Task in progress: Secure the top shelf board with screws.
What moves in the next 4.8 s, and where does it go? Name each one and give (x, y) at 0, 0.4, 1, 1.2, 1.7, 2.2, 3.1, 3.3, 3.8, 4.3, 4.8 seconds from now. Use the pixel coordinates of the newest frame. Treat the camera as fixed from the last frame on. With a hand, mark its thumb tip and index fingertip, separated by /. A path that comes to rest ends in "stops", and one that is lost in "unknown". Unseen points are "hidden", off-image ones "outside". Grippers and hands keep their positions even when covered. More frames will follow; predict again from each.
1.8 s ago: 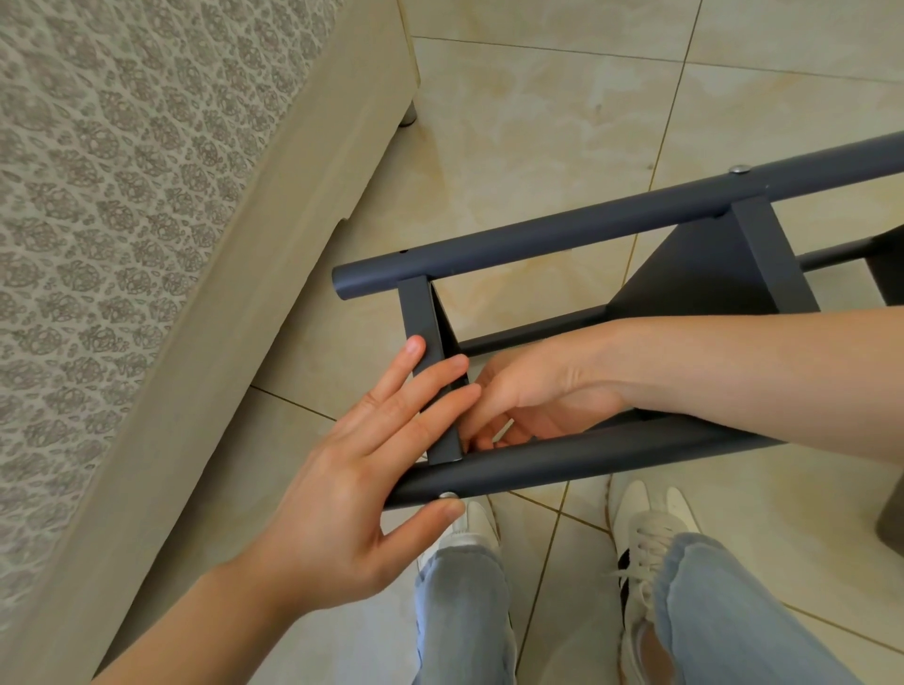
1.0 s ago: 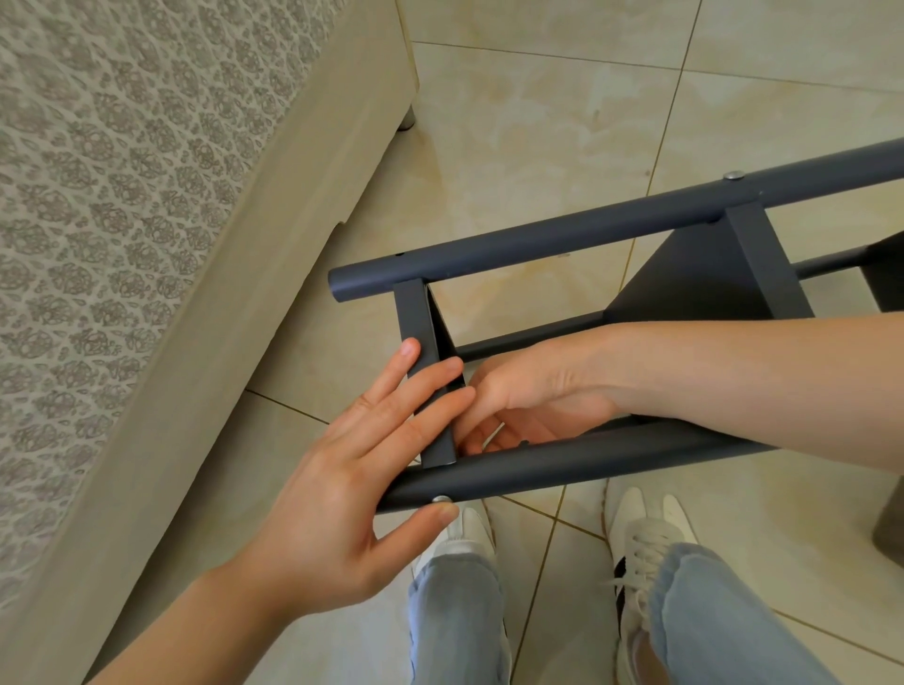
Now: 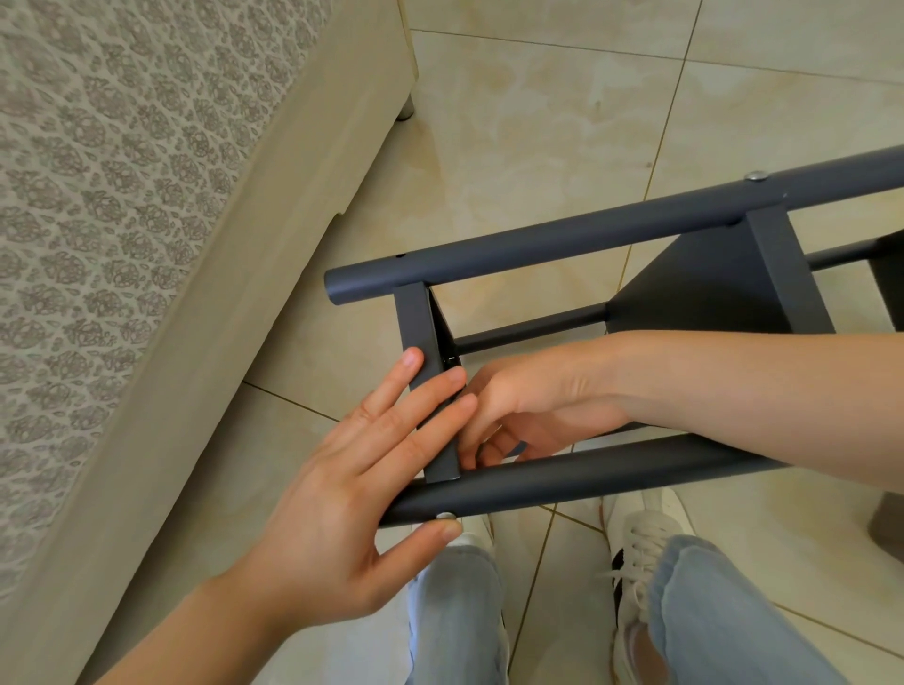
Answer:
black three-tier shelf rack: (710, 299) (710, 299) (711, 300) (711, 298) (707, 287) (711, 275) (759, 350) (747, 318) (759, 245) outside hidden
left hand: (462, 500)/(465, 383) (462, 495)/(458, 378) (464, 493)/(459, 380) (462, 491)/(458, 376) (462, 477)/(459, 374) (453, 450)/(461, 344) (416, 447)/(421, 429) (399, 401)/(419, 396) (408, 198)/(412, 232) unknown
right hand: (445, 456)/(438, 465) (443, 459)/(439, 468) (443, 455)/(449, 464) (446, 455)/(454, 461) (441, 446)/(445, 455) (450, 405)/(437, 420) (649, 421)/(599, 389) (662, 398)/(640, 379) (687, 229)/(647, 212) outside unknown

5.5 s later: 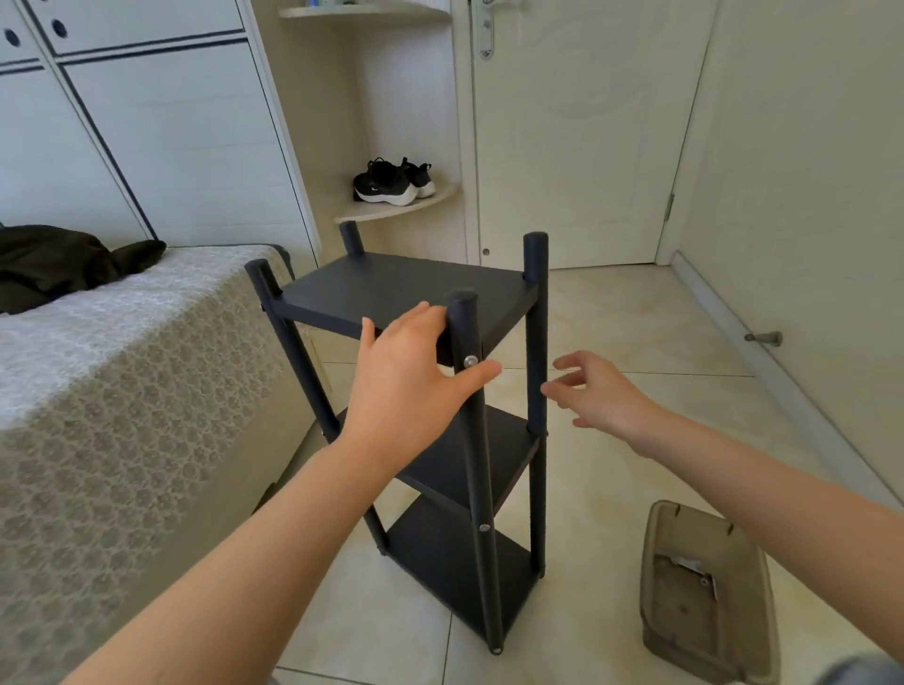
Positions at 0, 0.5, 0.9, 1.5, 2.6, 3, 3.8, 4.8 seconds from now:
black three-tier shelf rack: (449, 452) (474, 437) (478, 427) (462, 433) (470, 428) (481, 435) (481, 440) (514, 446)
left hand: (495, 352)/(463, 344) (470, 362)/(449, 319) (407, 353)/(399, 313) (379, 361)/(362, 336) (509, 351)/(516, 351) (514, 358)/(527, 356) (510, 356)/(524, 363) (537, 366)/(546, 359)
right hand: (540, 385)/(551, 365) (545, 371)/(545, 351) (533, 407)/(543, 389) (511, 422)/(522, 411) (525, 414)/(516, 397) (529, 414)/(519, 402) (526, 414)/(515, 404) (625, 530)/(653, 531)

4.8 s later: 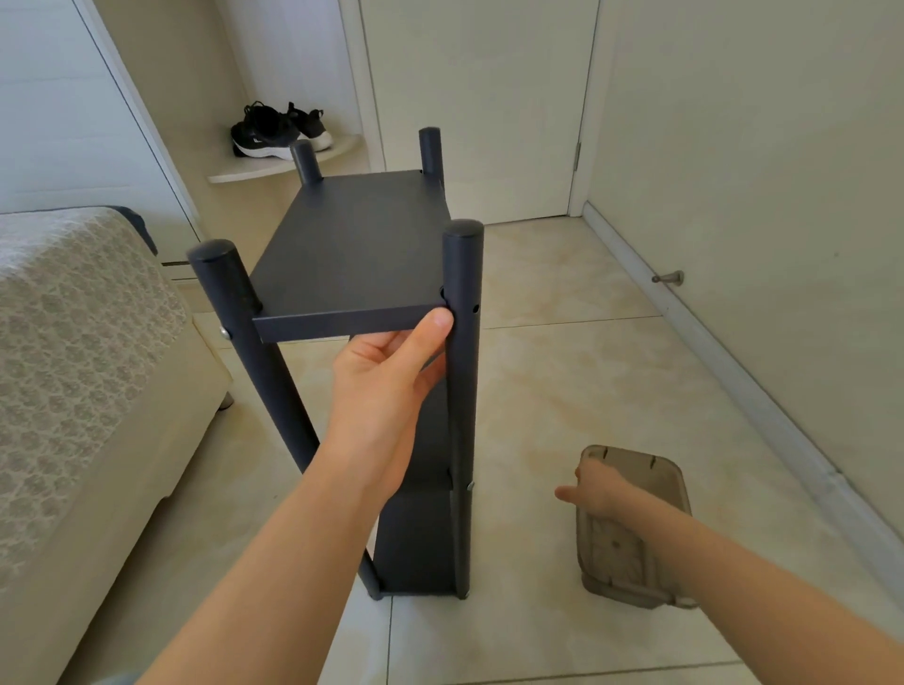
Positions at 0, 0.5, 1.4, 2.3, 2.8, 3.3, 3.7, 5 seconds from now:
black three-tier shelf rack: (421, 424) (421, 422) (435, 425) (451, 409) (450, 411) (440, 429) (428, 427) (430, 426)
translucent brown plastic bin: (636, 525) (629, 520) (579, 586) (600, 571) stops
long silver screw: hidden hidden hidden hidden hidden (527, 403) (511, 333) (515, 319)
left hand: (439, 320)/(453, 311) (452, 317)/(463, 303) (463, 318)/(467, 305) (457, 325)/(472, 309) (472, 322)/(478, 303) (464, 328)/(466, 309) (452, 329)/(463, 318) (446, 315)/(465, 317)
right hand: (558, 485)/(585, 480) (584, 530)/(597, 517) (564, 558)/(569, 566) (575, 545)/(569, 539) (574, 541)/(573, 541) (538, 407)/(542, 409) (529, 353)/(529, 348) (543, 329)/(535, 325)

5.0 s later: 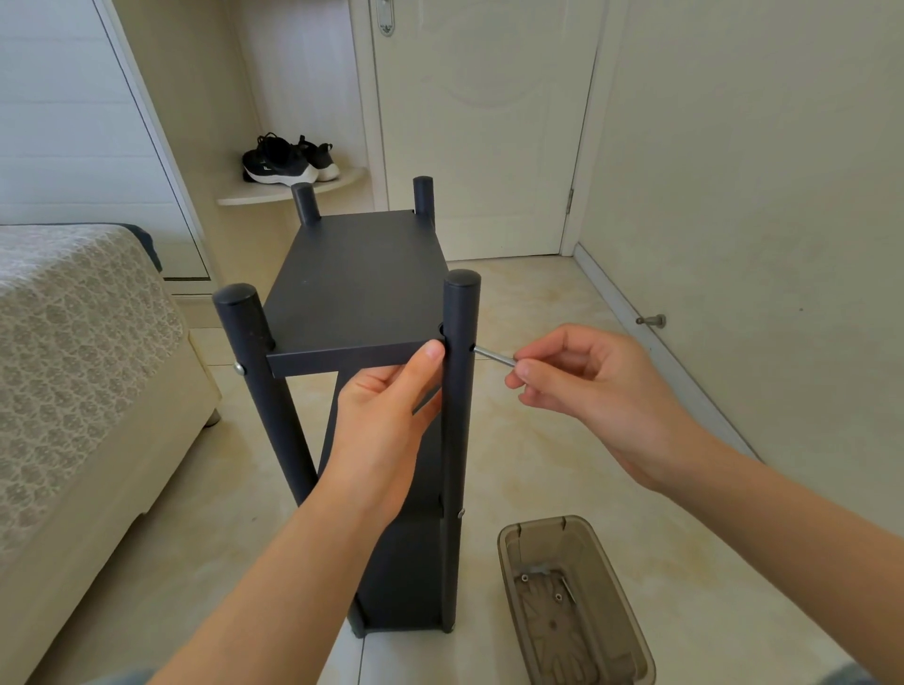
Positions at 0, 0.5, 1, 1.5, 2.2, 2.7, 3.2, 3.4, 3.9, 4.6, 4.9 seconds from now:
long silver screw: (496, 357) (483, 350) (477, 349) (476, 350) (478, 349) (476, 349) (477, 348) stops
right hand: (521, 369)/(513, 364) (484, 358)/(487, 349) (474, 354)/(480, 348) (475, 353)/(479, 349) (477, 353)/(483, 352) (475, 349)/(476, 345) (471, 350)/(486, 346) (471, 350)/(484, 345) (483, 349)/(484, 344) (486, 342)/(490, 343) (486, 346)/(493, 350)

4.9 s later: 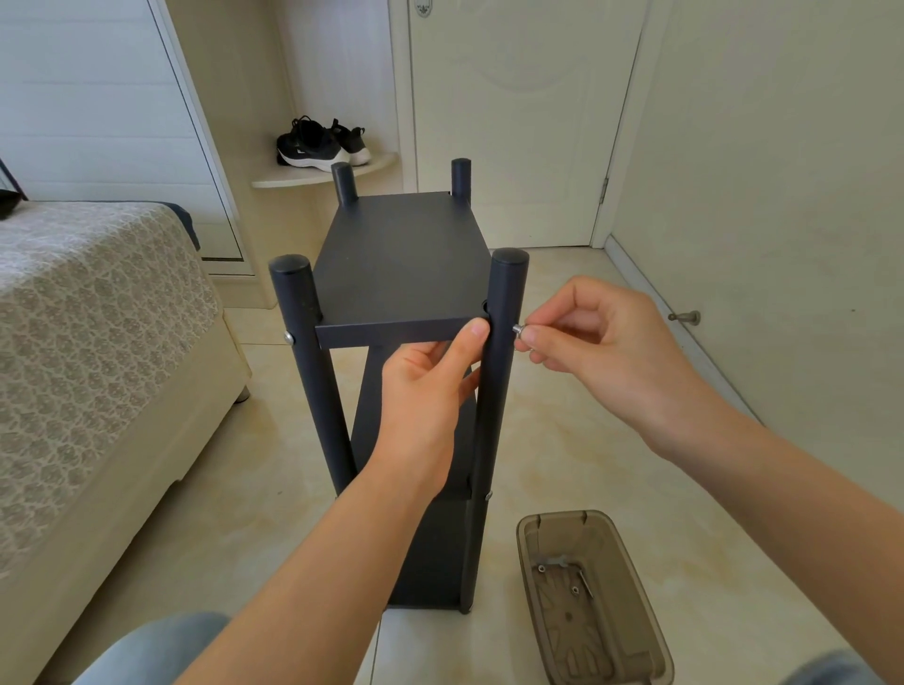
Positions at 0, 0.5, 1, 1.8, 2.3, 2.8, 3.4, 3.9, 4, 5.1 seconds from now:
black three-tier shelf rack: (441, 432) (437, 430) (436, 431) (416, 438) (413, 438) (417, 436) (426, 437) (446, 414) (451, 407) (474, 398)
long silver screw: (518, 329) (514, 328) (510, 330) (490, 331) hidden hidden hidden hidden hidden hidden
left hand: (480, 333)/(487, 329) (478, 327)/(484, 327) (472, 328)/(478, 319) (494, 325)/(450, 303) (484, 320)/(457, 304) (481, 326)/(454, 289) (477, 319)/(449, 291) (486, 314)/(457, 291) (490, 314)/(461, 292) (488, 318)/(460, 322)
right hand: (522, 330)/(529, 334) (516, 330)/(520, 330) (504, 329)/(505, 287) (489, 337)/(463, 297) (487, 303)/(469, 301) (473, 296)/(445, 308) (529, 377)/(515, 387) (547, 544)/(551, 555) (548, 560)/(550, 571) (550, 570)/(549, 571)

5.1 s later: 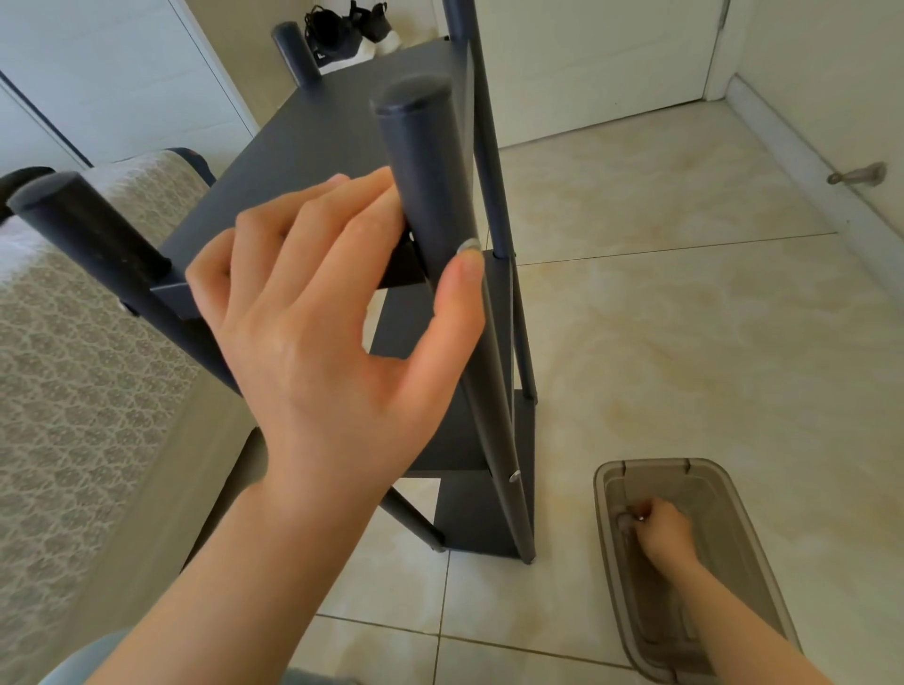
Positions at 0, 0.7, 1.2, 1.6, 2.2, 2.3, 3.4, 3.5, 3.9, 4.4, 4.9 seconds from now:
black three-tier shelf rack: (445, 374) (404, 420) (382, 395) (293, 387) (277, 403) (300, 411) (351, 442) (352, 442) (360, 441) (359, 430) (359, 430)
long silver screw: hidden hidden hidden hidden hidden hidden (276, 564) (277, 566) (276, 583) stops
small silver nut: (640, 517) (622, 473) hidden hidden hidden hidden hidden hidden (301, 531) (279, 496) (276, 497)
left hand: (442, 231)/(421, 244) (457, 224)/(420, 184) (424, 209)/(390, 165) (193, 165)/(168, 174) (122, 392)/(116, 384) (155, 435)/(154, 425) (271, 573)/(268, 560) (271, 575)/(266, 563) (275, 581)/(264, 546) (272, 574)/(276, 536) (277, 578)/(284, 519)
right hand: (640, 519)/(638, 521) (619, 484)/(619, 484) (471, 358)/(476, 356) (374, 309)/(370, 309) (303, 373)/(296, 368) (314, 398)/(308, 392) (300, 520)/(302, 516) (296, 523)/(299, 520) (299, 534)/(301, 529) (275, 492)/(280, 493) (272, 496)/(279, 496)

